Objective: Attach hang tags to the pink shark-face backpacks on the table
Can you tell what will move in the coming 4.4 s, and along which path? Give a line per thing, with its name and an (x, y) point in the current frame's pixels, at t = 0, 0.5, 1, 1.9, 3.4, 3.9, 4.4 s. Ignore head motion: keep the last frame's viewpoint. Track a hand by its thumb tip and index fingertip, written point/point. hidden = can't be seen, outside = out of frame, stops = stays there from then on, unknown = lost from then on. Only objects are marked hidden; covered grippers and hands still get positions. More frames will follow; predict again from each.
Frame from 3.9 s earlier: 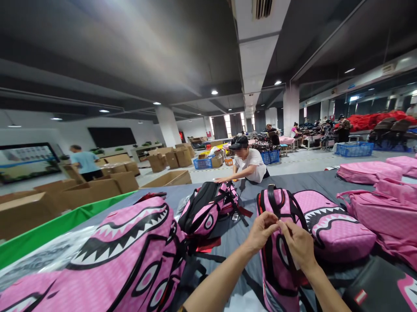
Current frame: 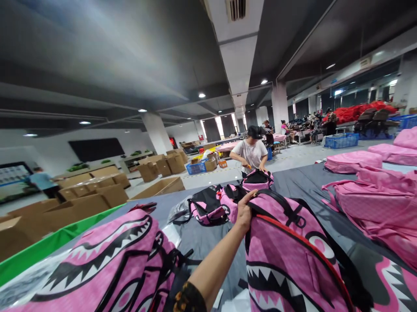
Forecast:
pink shark-face backpack: (293, 256) (276, 257) (272, 261) outside outside outside (299, 301)
left hand: (256, 201)/(257, 191) (257, 217)/(257, 201) (281, 285)/(272, 253) outside outside (286, 239)/(282, 241) (287, 233)/(290, 234)

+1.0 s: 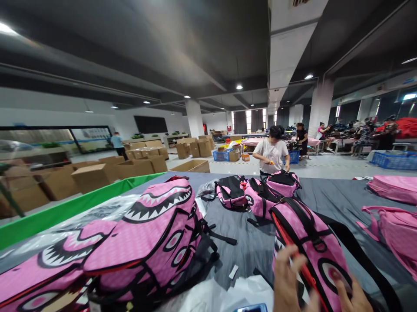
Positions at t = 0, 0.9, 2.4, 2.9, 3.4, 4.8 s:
pink shark-face backpack: (309, 256) outside outside (350, 308) (349, 295) (349, 296)
dark red hang tag with white label: hidden outside outside outside outside (355, 294)
left hand: (308, 281)/(303, 250) outside outside (319, 244)/(314, 244) (322, 238)/(325, 240) (333, 259)/(327, 261)
right hand: (333, 269)/(337, 267) outside unknown

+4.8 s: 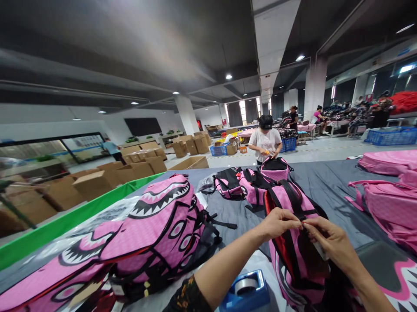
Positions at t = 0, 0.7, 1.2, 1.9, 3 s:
pink shark-face backpack: (296, 243) (291, 242) (286, 245) (280, 245) (285, 242)
dark red hang tag with white label: (318, 249) (315, 247) (310, 252) (306, 250) (309, 253)
left hand: (306, 226)/(303, 229) (302, 225)/(301, 227) (303, 225)/(305, 226) (300, 219)/(296, 220) (310, 250)/(307, 228)
right hand: (305, 227)/(302, 227) (303, 226)/(299, 225) (302, 224)/(305, 233) (301, 220)/(303, 227) (307, 224)/(307, 228)

